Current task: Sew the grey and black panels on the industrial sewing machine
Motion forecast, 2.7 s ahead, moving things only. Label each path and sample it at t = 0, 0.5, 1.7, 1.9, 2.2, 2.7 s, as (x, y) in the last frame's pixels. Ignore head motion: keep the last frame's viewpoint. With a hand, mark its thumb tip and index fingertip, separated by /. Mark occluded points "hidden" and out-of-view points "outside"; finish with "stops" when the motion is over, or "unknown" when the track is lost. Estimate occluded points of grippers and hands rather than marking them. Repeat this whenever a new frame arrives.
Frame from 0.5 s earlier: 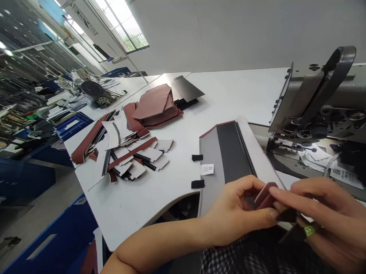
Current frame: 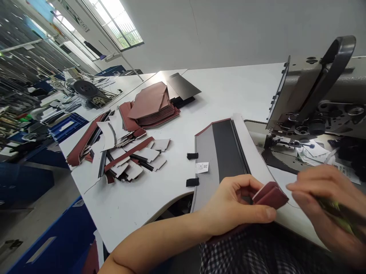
maroon panel with grey and black lining: (226, 171) (232, 173) (237, 171) stops
black and green thread snips: (332, 209) (327, 209) (320, 193) (339, 215) (312, 217) (316, 195)
left hand: (289, 221)/(267, 203) (299, 228)/(274, 207) (296, 222)/(282, 207) (298, 223)/(285, 208) (302, 225)/(285, 209) (299, 227)/(281, 213)
right hand: (297, 194)/(289, 195) (298, 188)/(300, 197) (318, 193)/(301, 193) (305, 214)/(309, 197) (297, 203)/(287, 204) (288, 194)/(293, 207)

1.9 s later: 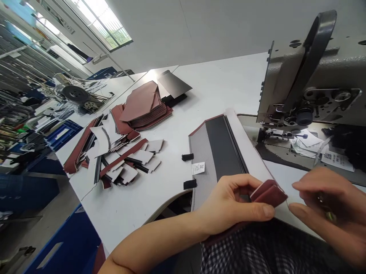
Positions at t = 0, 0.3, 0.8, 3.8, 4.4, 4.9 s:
maroon panel with grey and black lining: (224, 169) (225, 170) (225, 170) (230, 170) (232, 171) (212, 175)
black and green thread snips: (326, 209) (299, 212) (303, 189) (336, 217) (307, 211) (242, 206)
left hand: (283, 220)/(272, 205) (286, 222)/(272, 205) (283, 225)/(268, 210) (288, 222)/(278, 208) (300, 227)/(287, 207) unknown
right hand: (293, 209)/(296, 192) (285, 198)/(275, 200) (276, 190)/(282, 202) (305, 207)/(308, 189) (294, 210)/(291, 199) unknown

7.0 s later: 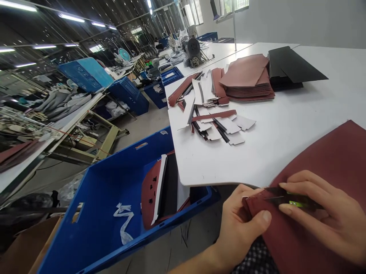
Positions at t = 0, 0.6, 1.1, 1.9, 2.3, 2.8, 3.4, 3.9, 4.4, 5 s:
maroon panel with grey and black lining: (326, 175) (327, 175) (345, 182) (276, 204) (254, 214) (267, 207) (267, 206) (267, 206) (260, 207) (261, 206)
black and green thread snips: (292, 202) (287, 204) (305, 204) (344, 196) (330, 255) outside outside outside outside outside
left hand: (274, 215)/(271, 203) (275, 217)/(272, 199) (275, 216)/(271, 200) (211, 157)/(212, 146) (334, 202)/(326, 183) (352, 208)/(365, 195) (358, 208)/outside (360, 207)/outside (341, 196)/(347, 190) (343, 191)/(345, 192)
right hand: (285, 207)/(281, 194) (286, 210)/(281, 200) (295, 208)/(296, 201) (323, 208)/(323, 194) (329, 253)/(305, 242) outside outside outside outside outside

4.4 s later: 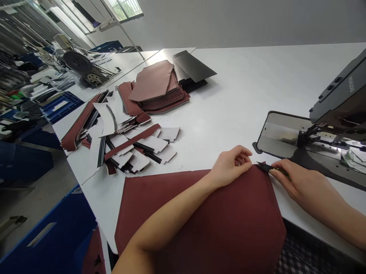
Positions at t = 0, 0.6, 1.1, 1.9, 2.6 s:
black and green thread snips: (272, 170) (270, 169) (277, 172) (281, 170) (282, 170)
left hand: (250, 165)/(252, 158) (249, 162)/(250, 162) (247, 166)/(247, 156) (258, 172)/(254, 158) (261, 175)/(254, 163)
right hand: (272, 172)/(275, 172) (272, 172)/(274, 171) (278, 176)/(279, 172) (285, 176)/(287, 173) (284, 172)/(288, 173)

